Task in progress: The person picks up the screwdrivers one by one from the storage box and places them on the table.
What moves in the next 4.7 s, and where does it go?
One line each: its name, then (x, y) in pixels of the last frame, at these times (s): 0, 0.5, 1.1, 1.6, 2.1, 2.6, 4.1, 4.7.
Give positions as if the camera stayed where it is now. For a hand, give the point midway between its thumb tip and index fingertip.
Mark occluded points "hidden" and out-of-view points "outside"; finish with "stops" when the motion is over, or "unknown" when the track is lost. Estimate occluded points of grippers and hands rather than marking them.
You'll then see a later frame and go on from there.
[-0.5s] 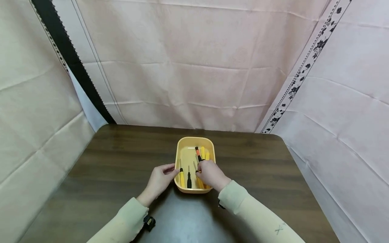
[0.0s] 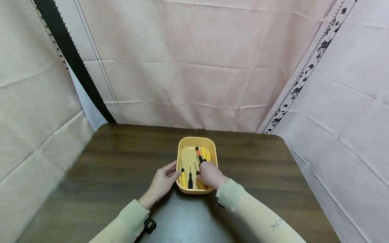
yellow screwdriver with black collar: (198, 175) (197, 176) (203, 169) (228, 162) (245, 168) (247, 169) hidden (249, 172)
right hand: (198, 180) (197, 178) (202, 171) (226, 162) (245, 171) (248, 172) (232, 153) (208, 154)

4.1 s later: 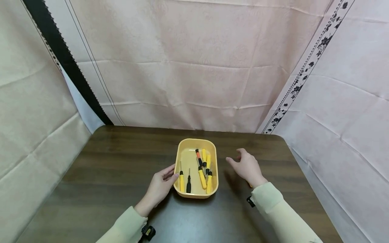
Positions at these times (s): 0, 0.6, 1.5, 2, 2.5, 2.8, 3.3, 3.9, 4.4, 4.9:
yellow screwdriver with black collar: (201, 173) (201, 173) (198, 169) (197, 170) (198, 165) (205, 159) (223, 157) (242, 164) (251, 166) (256, 171)
right hand: (231, 154) (206, 156) (194, 172) (198, 174) (198, 170) (204, 162) (222, 160) (241, 167) (250, 170) (257, 175)

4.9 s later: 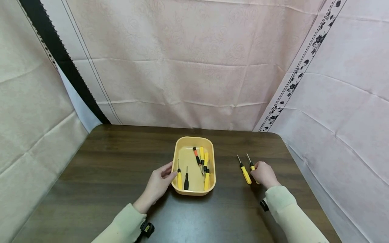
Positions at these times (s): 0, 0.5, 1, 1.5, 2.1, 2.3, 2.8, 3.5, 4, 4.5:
red and black screwdriver: (198, 160) (198, 160) (198, 160) (198, 160) (198, 160) (198, 160) (198, 160) (198, 152) (191, 162) (191, 165)
right hand: (254, 172) (253, 173) (252, 165) (239, 157) (209, 151) (201, 151) (193, 159) (197, 155) (194, 165) (192, 168)

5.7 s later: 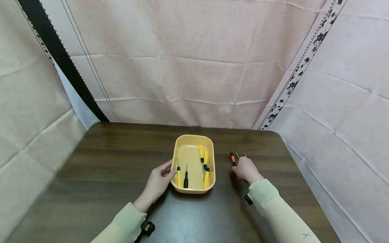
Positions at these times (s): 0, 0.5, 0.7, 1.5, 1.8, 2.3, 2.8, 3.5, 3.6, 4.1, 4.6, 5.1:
yellow screwdriver with black collar: (202, 158) (202, 158) (202, 158) (202, 158) (202, 158) hidden hidden (192, 158) (192, 157) (202, 144) (243, 151) (260, 164)
right hand: (234, 171) (234, 172) (234, 171) (225, 150) (208, 143) (194, 157) (200, 158) (198, 162) (197, 165) (206, 155) (244, 162) (262, 174)

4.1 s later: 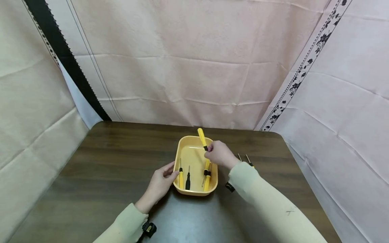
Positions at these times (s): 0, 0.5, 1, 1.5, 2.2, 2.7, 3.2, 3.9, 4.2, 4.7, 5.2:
yellow screwdriver with black collar: (205, 144) (244, 152) (262, 166) (259, 167) stops
yellow screwdriver with black collar: (207, 168) (207, 168) (207, 168) (207, 168) (207, 168) (207, 168) (207, 168) (202, 171) (203, 173) (212, 147) (234, 162)
right hand: (207, 155) (246, 162) (263, 175) (262, 177) (264, 177) (248, 156) (200, 156) (200, 164) (200, 165) (211, 142) (232, 156)

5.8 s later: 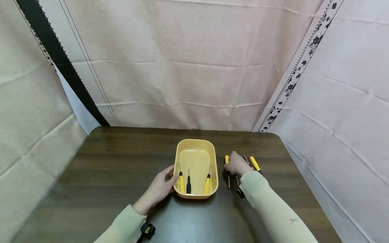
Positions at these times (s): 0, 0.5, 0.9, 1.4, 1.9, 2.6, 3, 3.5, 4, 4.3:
yellow screwdriver with black collar: (208, 180) (208, 180) (208, 180) (208, 180) (208, 180) (208, 180) (208, 180) (194, 179) (188, 178) (186, 178)
yellow plastic storage box: (196, 169) (196, 169) (192, 169) (188, 167) stops
right hand: (227, 164) (225, 163) (225, 163) (225, 163) (224, 163) (217, 154) (195, 165) (193, 176) (193, 172) (193, 169)

